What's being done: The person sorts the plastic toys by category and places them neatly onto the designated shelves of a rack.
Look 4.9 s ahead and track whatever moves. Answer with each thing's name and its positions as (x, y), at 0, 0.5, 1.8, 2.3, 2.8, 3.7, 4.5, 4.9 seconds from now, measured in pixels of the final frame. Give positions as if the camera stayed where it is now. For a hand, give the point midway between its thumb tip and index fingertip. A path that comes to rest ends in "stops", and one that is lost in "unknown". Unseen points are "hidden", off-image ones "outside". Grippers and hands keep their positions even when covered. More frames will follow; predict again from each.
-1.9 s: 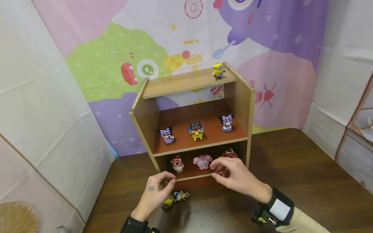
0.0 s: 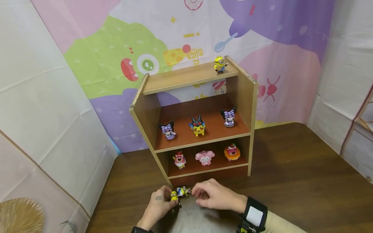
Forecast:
tall yellow minion figure in brown outfit: (174, 197) (182, 198) (202, 198) (201, 196) (201, 185) (195, 167) (187, 150) (181, 140)
left hand: (174, 194) (182, 195) (199, 194) (198, 191) (198, 180) (193, 163) (185, 147) (180, 138)
right hand: (192, 194) (195, 192) (198, 194) (199, 192) (199, 181) (193, 163) (186, 146) (181, 137)

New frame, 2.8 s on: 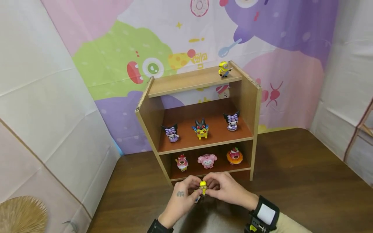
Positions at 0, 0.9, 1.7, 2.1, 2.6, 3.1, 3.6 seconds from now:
tall yellow minion figure in brown outfit: (203, 188) (198, 169) (191, 151) (187, 141) (178, 124) (168, 100) (161, 88)
left hand: (200, 183) (196, 166) (189, 149) (184, 140) (175, 123) (165, 100) (157, 89)
right hand: (201, 184) (196, 165) (189, 148) (185, 139) (177, 122) (168, 99) (161, 88)

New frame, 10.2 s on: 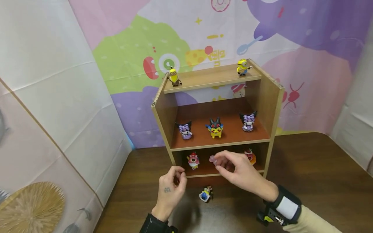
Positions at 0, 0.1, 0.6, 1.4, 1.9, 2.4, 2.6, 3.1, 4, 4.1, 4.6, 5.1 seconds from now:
king minion figure with crown: (206, 194) (206, 194) (206, 194) (209, 195) (211, 195) (211, 195) (213, 195) (216, 193) (220, 187) (221, 186) (220, 180) (221, 171)
left hand: (183, 170) (188, 173) (196, 183) (202, 190) (206, 190) (207, 192) (208, 192) (212, 192) (216, 186) (216, 185) (216, 179) (217, 171)
right hand: (212, 161) (213, 165) (214, 182) (209, 193) (210, 192) (210, 192) (211, 192) (215, 192) (218, 185) (218, 184) (219, 179) (219, 171)

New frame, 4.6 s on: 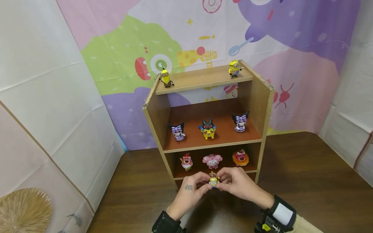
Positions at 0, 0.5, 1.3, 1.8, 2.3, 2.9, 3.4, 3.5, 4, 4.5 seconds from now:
king minion figure with crown: (213, 181) (214, 172) (212, 164) (213, 158) (212, 150) (211, 140) (207, 124) (208, 121) (206, 107) (204, 90)
left hand: (210, 180) (210, 172) (209, 162) (209, 156) (209, 150) (207, 140) (204, 127) (204, 124) (202, 111) (199, 95)
right hand: (212, 180) (213, 172) (211, 163) (212, 156) (211, 149) (210, 139) (207, 125) (207, 122) (205, 109) (202, 93)

